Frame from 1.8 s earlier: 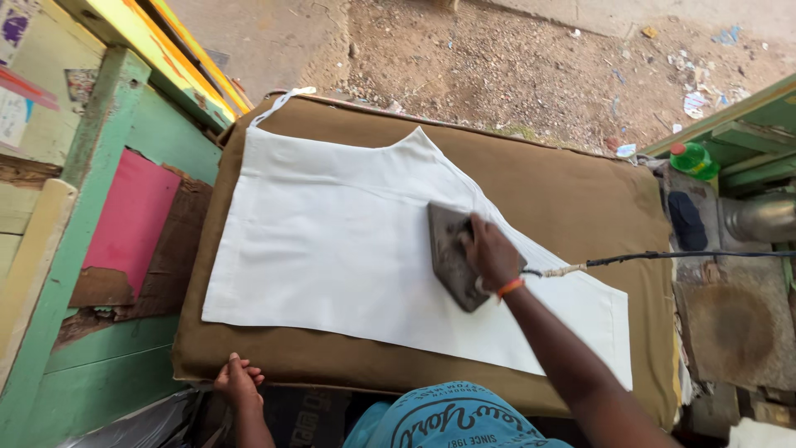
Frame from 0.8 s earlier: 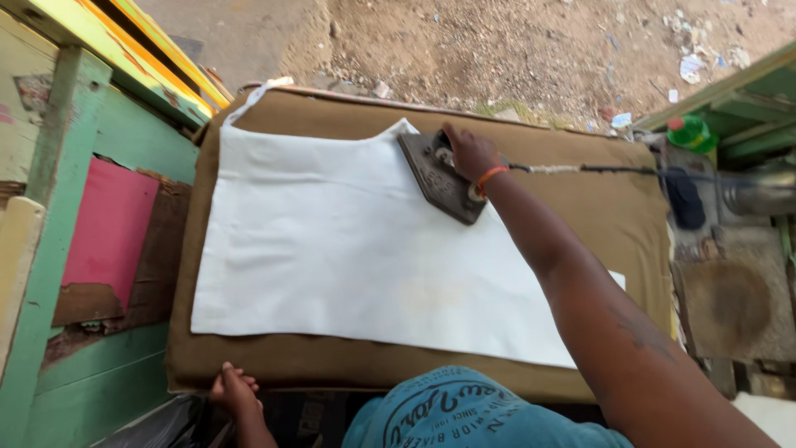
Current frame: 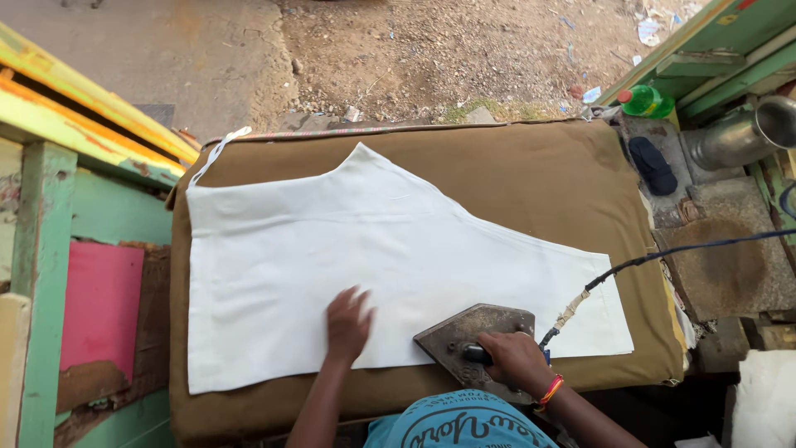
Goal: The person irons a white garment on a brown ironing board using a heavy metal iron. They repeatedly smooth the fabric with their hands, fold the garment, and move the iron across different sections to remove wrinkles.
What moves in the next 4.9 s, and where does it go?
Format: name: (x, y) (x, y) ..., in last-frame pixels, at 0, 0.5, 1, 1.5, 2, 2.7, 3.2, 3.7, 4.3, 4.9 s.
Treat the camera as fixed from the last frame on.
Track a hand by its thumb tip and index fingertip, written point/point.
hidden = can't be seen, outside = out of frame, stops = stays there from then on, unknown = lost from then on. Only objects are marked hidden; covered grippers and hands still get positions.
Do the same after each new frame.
heavy metal iron: (479, 351) (508, 264) (499, 245) (497, 243) (479, 228) (461, 208) (453, 210) (494, 320) (466, 312) (382, 212)
white drawstring trousers: (373, 268) (373, 268) (389, 279) (388, 281) (380, 275) (382, 277) (376, 275) (376, 275) (388, 272) (370, 270)
left hand: (370, 311)/(365, 295) (390, 179)/(389, 171) (402, 185)/(402, 170) (401, 184)/(400, 175) (395, 182)/(390, 178) (389, 168)/(387, 168) (353, 302)/(358, 297) (344, 310)/(345, 303) (406, 175)/(406, 173) (375, 148)/(378, 144)
right hand: (489, 361)/(485, 346) (504, 265)/(516, 252) (498, 245)/(510, 237) (496, 244)/(507, 237) (481, 231)/(489, 222) (460, 209)/(467, 197) (456, 200)/(462, 187) (494, 317)/(502, 303) (470, 327)/(466, 313) (370, 209)/(369, 201)

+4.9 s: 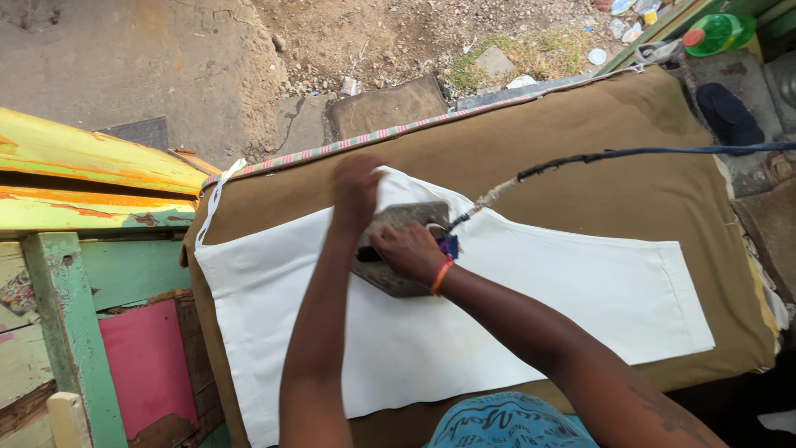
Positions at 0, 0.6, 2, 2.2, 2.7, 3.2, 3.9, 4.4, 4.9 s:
heavy metal iron: (398, 250) (402, 272) (374, 231) (371, 232) (466, 358) (525, 325) (517, 246) (557, 383) (430, 352)
left hand: (377, 181)/(380, 175) (373, 362)/(367, 346) (296, 393)/(264, 380) (292, 390)/(259, 377) (287, 384)/(253, 371) (363, 372)/(335, 357) (485, 405)/(459, 383) (392, 395)/(366, 381) (301, 439)/(285, 445)
right hand: (385, 249)/(382, 240) (383, 273)/(385, 243) (373, 197)/(394, 172) (368, 200)/(388, 170) (461, 359)/(455, 329) (524, 322)/(527, 313) (526, 227)/(516, 218) (566, 390)/(559, 378) (429, 348)/(428, 342)

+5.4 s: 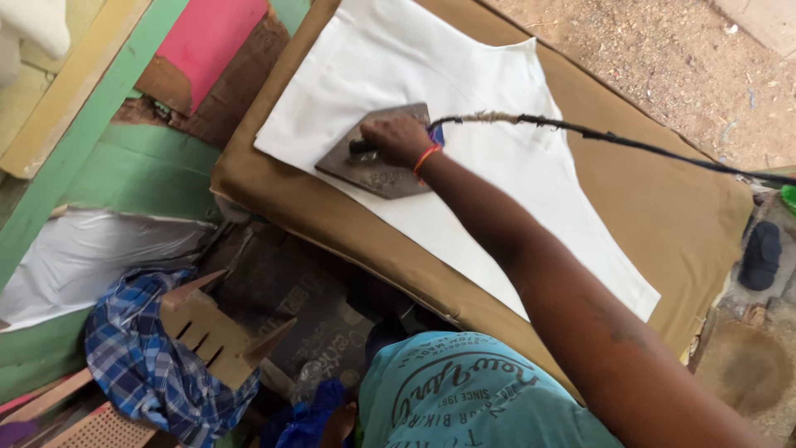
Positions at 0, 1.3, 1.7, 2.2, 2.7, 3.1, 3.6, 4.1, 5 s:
heavy metal iron: (377, 153) (679, 346) (689, 348) (673, 339) (637, 392) (664, 353) (644, 273) (608, 214) (664, 381)
left hand: (365, 395)/(359, 400) (447, 369)/(438, 358) (509, 386)/(492, 383) (540, 318)/(548, 287) (484, 350)/(500, 322) (485, 345)/(502, 318) (485, 332)/(491, 305) (485, 333)/(487, 306) (463, 334)/(449, 306)
right hand: (373, 145)/(374, 138) (698, 335)/(710, 317) (720, 337)/(712, 317) (693, 333)/(710, 330) (657, 395)/(676, 407) (670, 348)/(690, 345) (643, 260)/(657, 249) (610, 203)/(617, 180) (657, 399)/(663, 379)

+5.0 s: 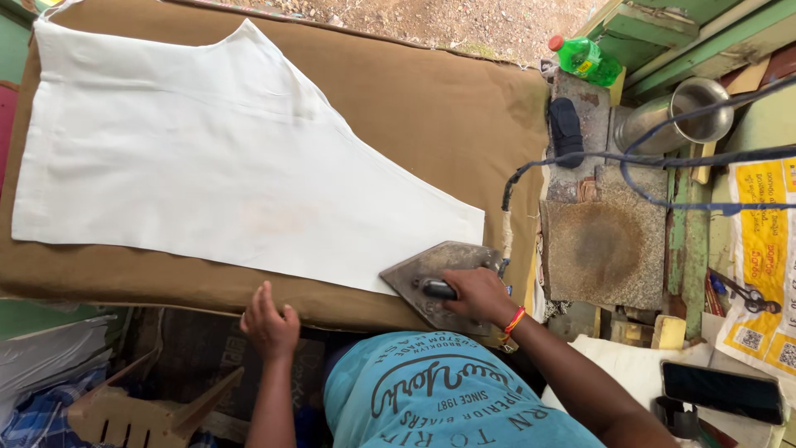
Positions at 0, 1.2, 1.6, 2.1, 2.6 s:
heavy metal iron: (445, 286) (313, 197) (177, 195) (294, 241) (458, 278)
left hand: (286, 305)/(265, 283) (251, 275)/(268, 281) (250, 278)/(267, 283) (233, 271)/(270, 276) (225, 272)/(260, 277)
right hand: (442, 304)/(446, 285) (305, 194)/(315, 176) (171, 191)/(145, 150) (298, 238)/(288, 227) (458, 285)/(458, 268)

